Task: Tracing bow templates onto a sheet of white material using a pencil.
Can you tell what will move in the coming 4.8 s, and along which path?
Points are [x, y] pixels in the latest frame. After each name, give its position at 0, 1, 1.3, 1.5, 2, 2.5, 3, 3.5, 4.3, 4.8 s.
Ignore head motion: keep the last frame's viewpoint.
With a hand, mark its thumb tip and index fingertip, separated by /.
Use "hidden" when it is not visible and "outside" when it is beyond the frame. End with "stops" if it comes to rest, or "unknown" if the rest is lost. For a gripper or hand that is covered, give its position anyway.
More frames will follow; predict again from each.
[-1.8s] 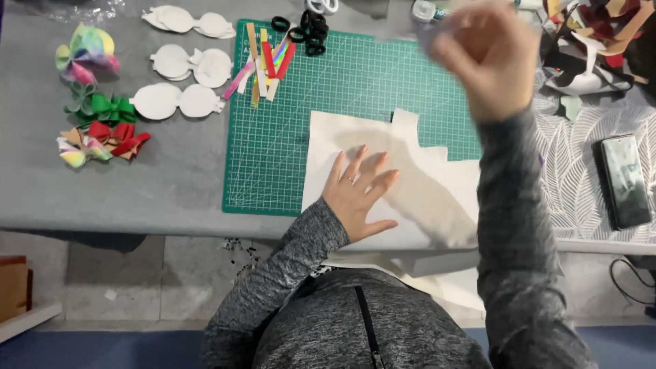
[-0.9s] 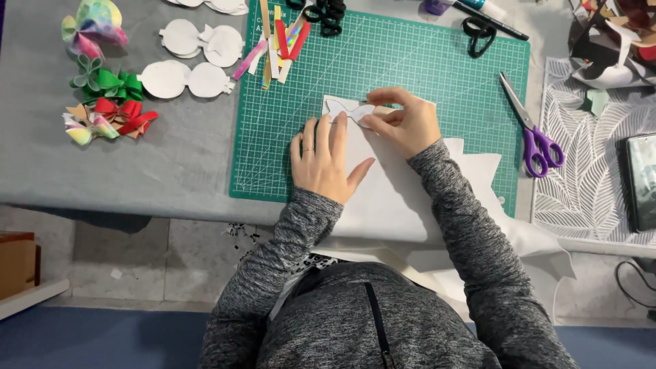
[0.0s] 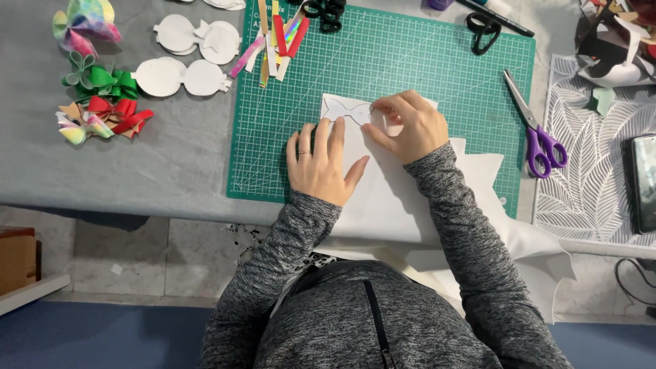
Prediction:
black pencil: [496, 17] [496, 17] [496, 17] [496, 17] [487, 19] outside [462, 38] [436, 41] [425, 63] [397, 82]
left hand: [366, 157]/[339, 119] [382, 150]/[355, 108] [382, 148]/[359, 109] [381, 149]/[363, 109] [378, 146]/[362, 108] [378, 148]/[360, 108] [382, 149]/[362, 108] stops
right hand: [364, 126]/[377, 109] [367, 123]/[377, 112] [369, 121]/[378, 111] [382, 122]/[387, 106] [523, 33]/[528, 30] [604, 4]/[616, 1] [462, 34]/[466, 22] [392, 72]/[404, 60] [387, 83]/[403, 75] [372, 88]/[384, 86]

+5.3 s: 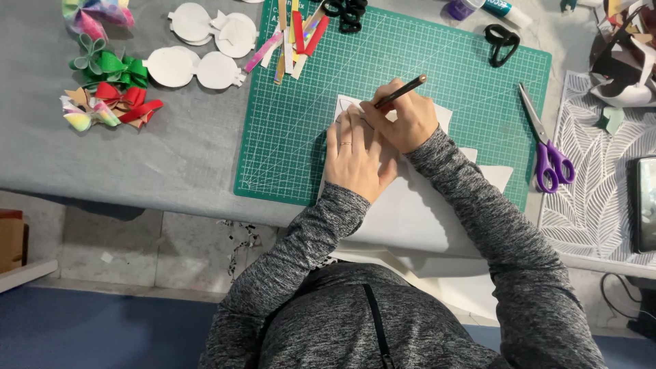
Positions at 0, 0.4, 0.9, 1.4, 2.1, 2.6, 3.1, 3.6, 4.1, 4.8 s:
white paper bow template: [358, 113] [352, 111] [342, 108] [344, 107] [369, 114] [373, 112] [378, 113] [383, 119] stops
black pencil: [396, 94] [389, 79] [365, 66] [369, 67] [458, 83] [457, 85] [462, 79] [465, 76] [459, 115] [453, 120]
left hand: [391, 158]/[375, 114] [392, 159]/[372, 116] [392, 157]/[370, 115] [390, 157]/[368, 114] [367, 131]/[380, 112] [367, 144]/[379, 117] [364, 148]/[377, 118] [362, 143]/[381, 117] [359, 149]/[382, 118] [359, 149]/[384, 118]
right hand: [365, 107]/[378, 99] [356, 102]/[371, 91] [337, 90]/[353, 77] [338, 92]/[353, 79] [411, 97]/[427, 90] [405, 100]/[422, 92] [407, 96]/[423, 90] [413, 90]/[431, 83] [409, 110]/[424, 110] [405, 112]/[419, 113]

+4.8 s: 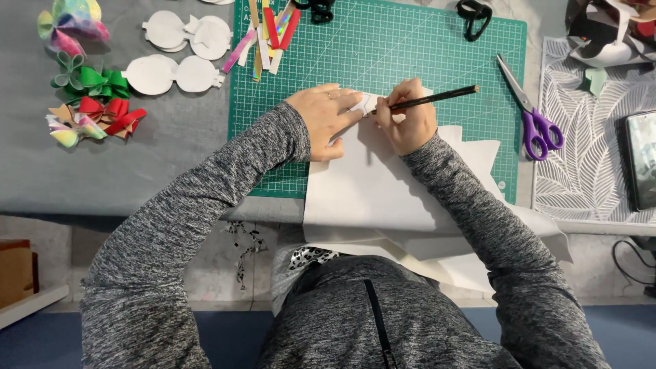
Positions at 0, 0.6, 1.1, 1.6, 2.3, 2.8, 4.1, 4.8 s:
white paper bow template: [361, 105] [355, 104] [351, 108] [347, 105] [350, 105] [351, 104] [343, 102] [339, 98]
black pencil: [422, 100] [446, 89] [416, 98] [410, 102] [425, 92] [437, 79] [397, 93] [378, 96]
left hand: [338, 141]/[359, 108] [334, 102]/[358, 101] [337, 119]/[352, 106] [336, 120]/[351, 108] [334, 118]/[353, 107] [335, 118]/[356, 107] [335, 119]/[347, 104] [332, 112]/[343, 101]
right hand: [379, 98]/[393, 98] [394, 94]/[410, 88] [375, 103]/[388, 95] [369, 103]/[384, 99] [382, 99]/[397, 97] [395, 95]/[407, 90] [357, 100]/[371, 95] [337, 103]/[352, 96]

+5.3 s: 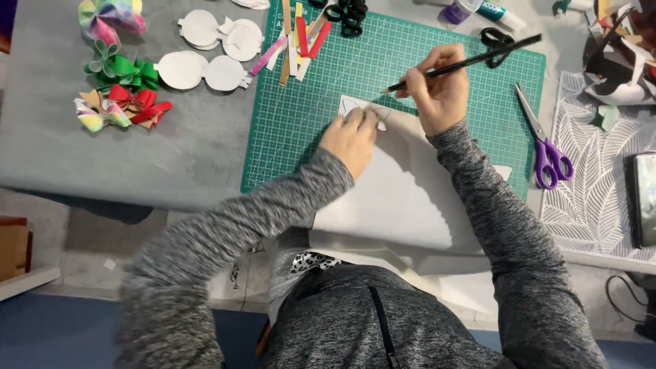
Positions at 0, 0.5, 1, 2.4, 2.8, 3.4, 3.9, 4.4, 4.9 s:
white paper bow template: [364, 111] [355, 112] [354, 114] [363, 112] [365, 112] [366, 114] [441, 114] [413, 127] [413, 128]
black pencil: [461, 65] [390, 57] [383, 61] [449, 57] [425, 111] [412, 108] [499, 135] [455, 134] [464, 133]
left hand: [374, 140]/[373, 125] [386, 161]/[367, 124] [386, 160]/[368, 121] [392, 164]/[376, 118] [396, 166]/[369, 115] [390, 166]/[383, 144] [388, 165]/[381, 143] [397, 165]/[396, 134] [397, 152]/[399, 129]
right hand: [413, 68]/[430, 61] [356, 81]/[371, 70] [349, 88]/[363, 77] [403, 56]/[412, 49] [386, 132]/[395, 103] [382, 127]/[399, 105] [473, 110]/[479, 103] [436, 123]/[439, 119] [438, 130]/[442, 124]

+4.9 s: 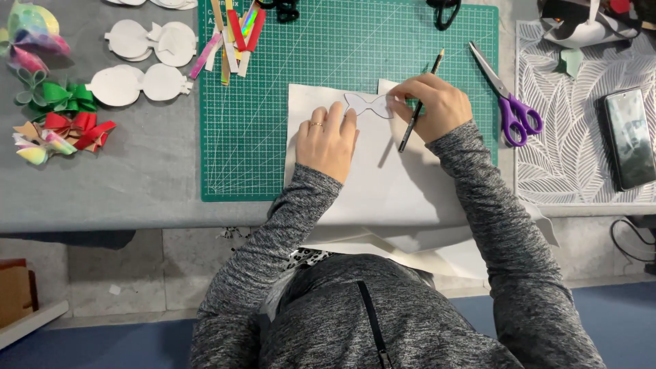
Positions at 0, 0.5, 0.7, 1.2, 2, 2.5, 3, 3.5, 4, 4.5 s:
white paper bow template: [367, 106] [369, 105] [372, 105] [368, 106] [376, 111] [319, 128] stops
black pencil: [420, 101] [421, 95] [420, 98] [420, 101] [418, 105] [362, 126] [371, 119] stops
left hand: [355, 133]/[351, 109] [355, 129]/[353, 111] [356, 137]/[354, 113] [359, 142]/[353, 113] [348, 191]/[333, 157] [337, 177]/[324, 152] [326, 169]/[305, 139] [302, 146]/[293, 131] [300, 142]/[289, 131] [313, 149]/[303, 129]
right hand: [393, 103]/[397, 96] [383, 120]/[398, 94] [384, 122]/[396, 97] [389, 119]/[400, 96] [389, 110]/[403, 94] [337, 120]/[335, 114] [337, 141]/[345, 118] [341, 140]/[350, 116] stops

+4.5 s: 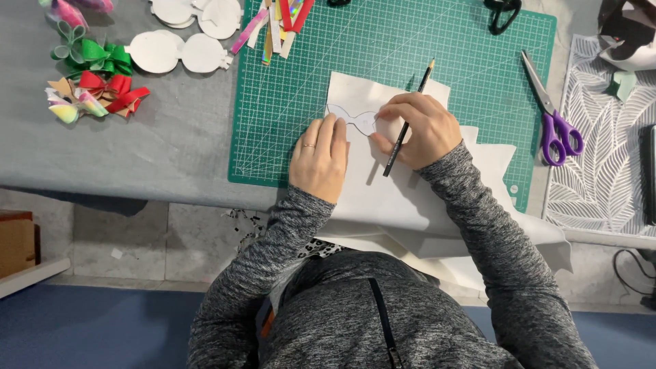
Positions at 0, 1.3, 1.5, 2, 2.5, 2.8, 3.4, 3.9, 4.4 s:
white paper bow template: [353, 120] [353, 119] [351, 117] [352, 116] [347, 115] [340, 111] [331, 108] stops
black pencil: [408, 118] [440, 80] [429, 83] [417, 89] [381, 92] [369, 83] [355, 79] stops
left hand: [344, 142]/[339, 120] [378, 151]/[369, 114] [378, 150]/[370, 113] [375, 151]/[370, 113] [376, 149]/[365, 118] [378, 154]/[362, 124] [381, 160]/[358, 122] [381, 160]/[357, 121] [379, 160]/[354, 126]
right hand: [375, 135]/[386, 114] [397, 90]/[415, 79] [390, 97]/[411, 85] [383, 100]/[401, 88] [353, 108]/[366, 98] [343, 102]/[354, 88] [323, 94]/[335, 79] stops

